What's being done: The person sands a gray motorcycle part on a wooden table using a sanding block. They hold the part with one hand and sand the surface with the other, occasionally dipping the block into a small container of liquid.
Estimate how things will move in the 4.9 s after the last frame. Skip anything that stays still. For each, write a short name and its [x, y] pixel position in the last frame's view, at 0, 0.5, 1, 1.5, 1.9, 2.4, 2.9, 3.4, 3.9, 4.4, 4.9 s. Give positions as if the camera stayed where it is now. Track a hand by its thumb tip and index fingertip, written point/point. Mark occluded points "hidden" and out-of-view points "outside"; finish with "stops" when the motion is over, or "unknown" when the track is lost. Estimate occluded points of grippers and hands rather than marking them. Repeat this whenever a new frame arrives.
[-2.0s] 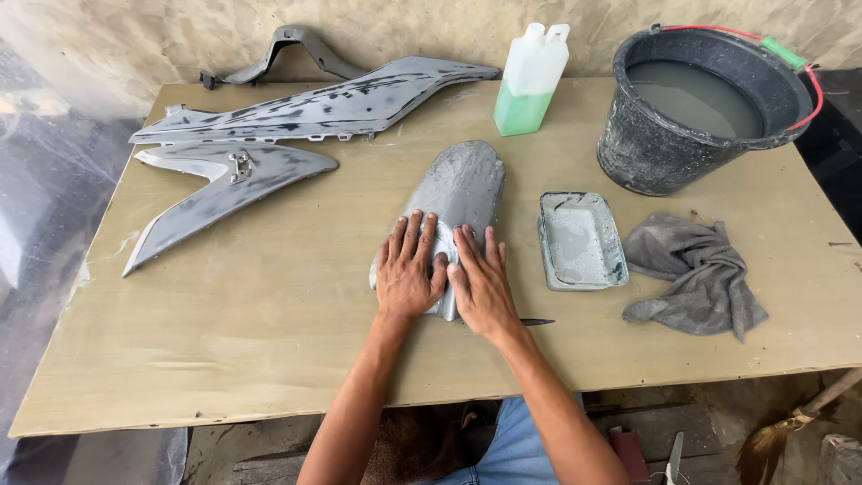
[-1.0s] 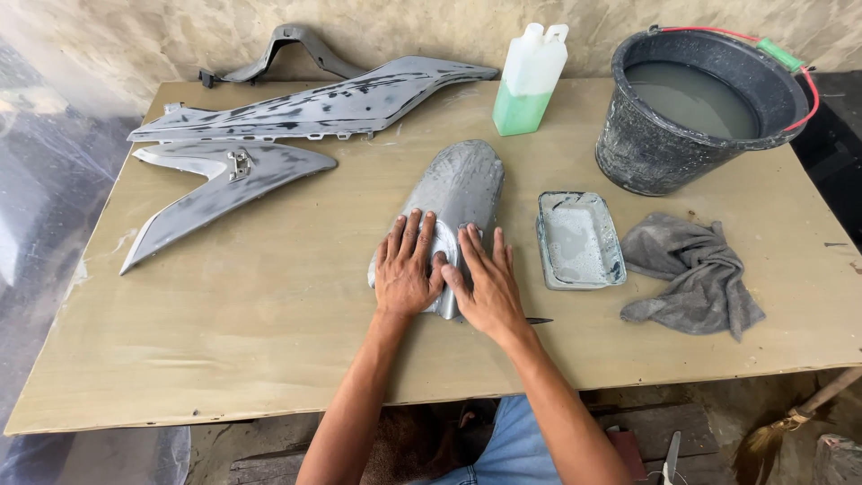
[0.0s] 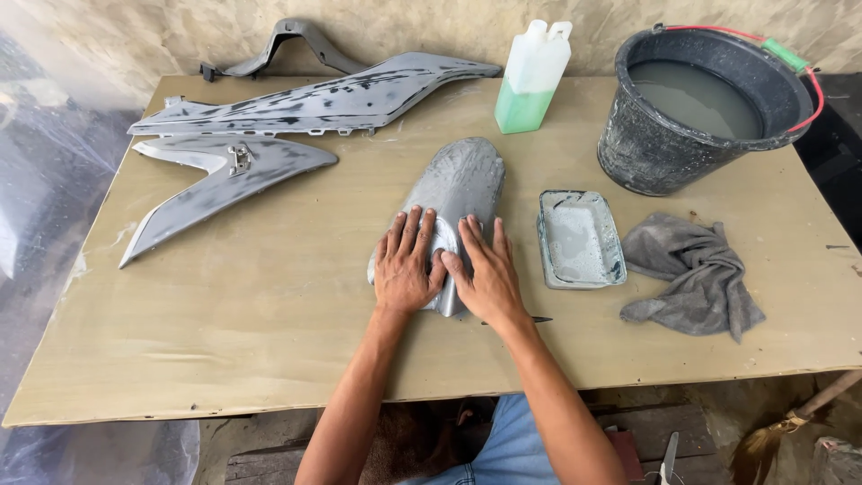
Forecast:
right hand: [444, 259]/[460, 224] [446, 265]/[461, 228] [445, 268]/[460, 230] [445, 271]/[460, 233] [447, 306]/[460, 266] [446, 307]/[460, 268] [444, 311]/[458, 269] [450, 312]/[456, 268] [447, 322]/[457, 276] [447, 317]/[463, 270] [453, 304]/[454, 266]

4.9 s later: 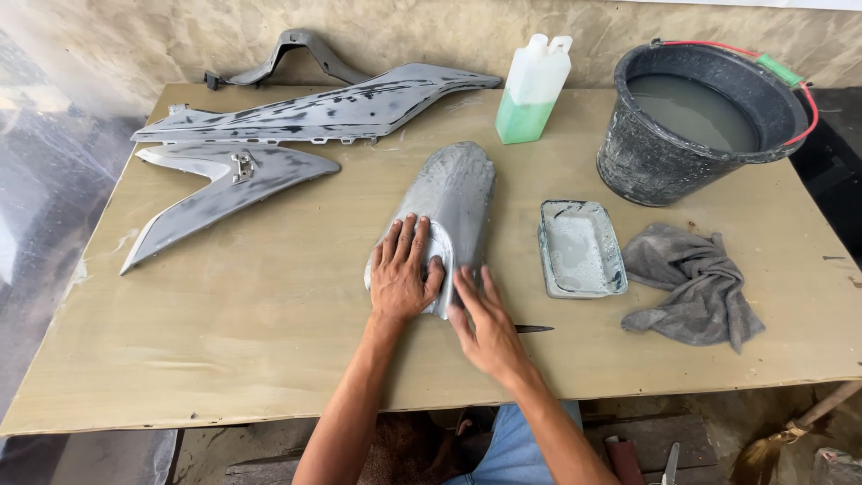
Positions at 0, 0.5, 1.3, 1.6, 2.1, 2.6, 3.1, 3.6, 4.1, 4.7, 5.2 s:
right hand: [451, 311]/[452, 273] [537, 250]/[535, 241] [527, 217]/[512, 204] [461, 236]/[449, 216] [446, 232]/[464, 196] [457, 222]/[478, 190] [441, 293]/[464, 250] [439, 317]/[459, 266] [441, 268]/[458, 225] [443, 267]/[459, 226] [440, 239]/[458, 200]

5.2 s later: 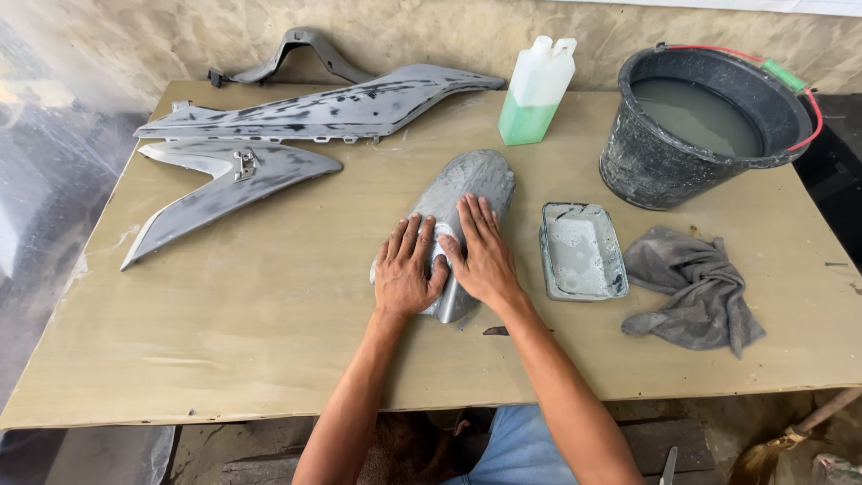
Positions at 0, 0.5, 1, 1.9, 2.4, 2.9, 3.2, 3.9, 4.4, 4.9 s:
small sanding block: hidden hidden hidden hidden hidden [489, 226] [491, 226] [488, 206] [482, 223] [486, 258]
right hand: [442, 239]/[461, 201] [449, 233]/[468, 199] [452, 236]/[471, 204] [452, 301]/[466, 256] [449, 298]/[463, 254] [452, 257]/[464, 219] [456, 252]/[469, 217] [450, 228]/[465, 198] [448, 253]/[456, 215] [453, 298]/[464, 252]

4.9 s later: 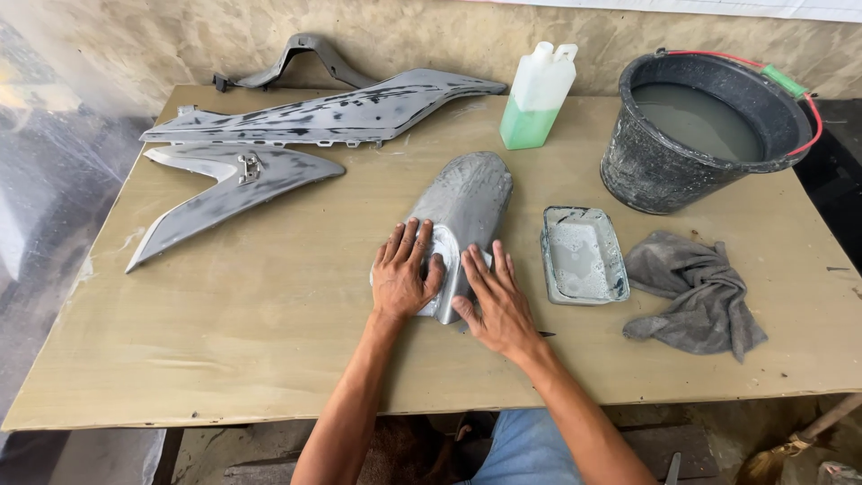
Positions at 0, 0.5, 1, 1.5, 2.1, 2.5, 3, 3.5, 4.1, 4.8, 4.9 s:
gray motorcycle fender: [450, 232] [449, 243] [450, 249] [450, 253] stops
small sanding block: [485, 260] [479, 263] [489, 253] [490, 243] hidden hidden hidden hidden hidden hidden hidden
left hand: [435, 255]/[429, 220] [426, 247]/[426, 221] [445, 244]/[436, 219] [443, 241]/[445, 217] [441, 244]/[443, 225] [456, 288]/[437, 231] [456, 315]/[435, 236] [433, 324]/[434, 243] [440, 334]/[431, 270] [447, 330]/[432, 272] [448, 328]/[433, 269]
right hand: [452, 300]/[463, 255] [447, 314]/[454, 263] [453, 306]/[466, 251] [461, 283]/[468, 237] [455, 314]/[462, 256] [460, 316]/[470, 261] [464, 310]/[460, 258] [474, 281]/[477, 237] [463, 295]/[468, 248] [479, 281]/[460, 268] [482, 273]/[465, 260]

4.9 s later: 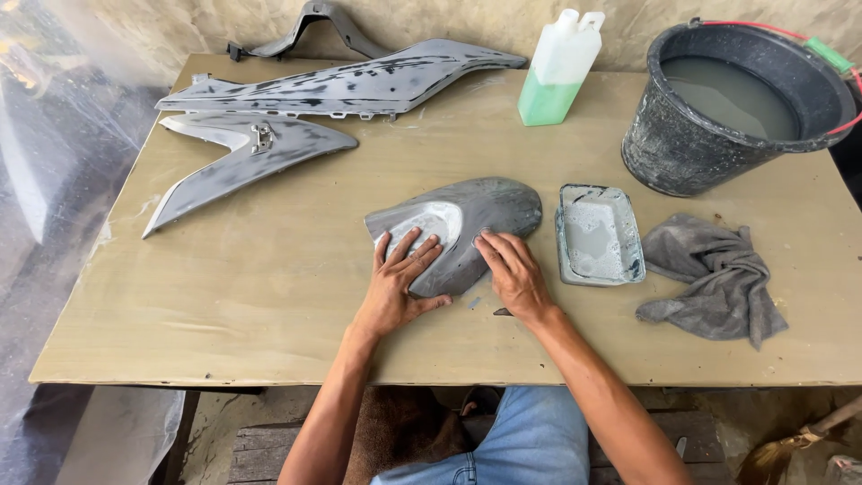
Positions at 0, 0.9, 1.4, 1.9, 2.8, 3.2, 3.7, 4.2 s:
left hand: [455, 305]/[443, 247] [460, 294]/[448, 238] [458, 290]/[448, 235] [460, 288]/[452, 231] stops
right hand: [493, 254]/[476, 240] [477, 260]/[463, 250] [481, 251]/[463, 242] [489, 245]/[470, 231] [488, 239]/[472, 229] [477, 254]/[461, 245] [503, 237]/[483, 224] [481, 259]/[460, 249]

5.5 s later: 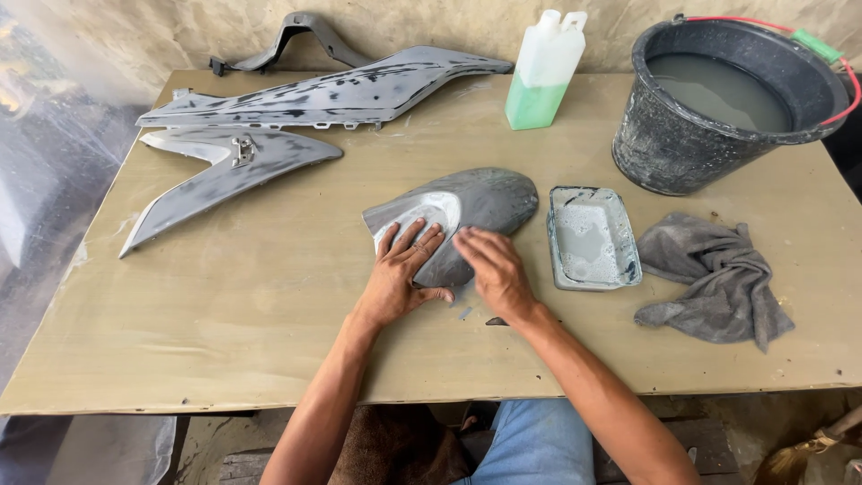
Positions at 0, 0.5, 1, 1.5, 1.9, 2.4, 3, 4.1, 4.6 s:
left hand: [457, 306]/[444, 235] [451, 310]/[444, 235] [451, 308]/[445, 240] [443, 307]/[444, 245] [436, 294]/[439, 248] [437, 290]/[442, 247] stops
right hand: [475, 253]/[455, 239] [461, 264]/[437, 256] [467, 258]/[446, 247] [468, 260]/[445, 253] [468, 253]/[450, 243] [467, 258]/[444, 252] [456, 270]/[436, 264] [453, 280]/[427, 275] [468, 257]/[444, 247]

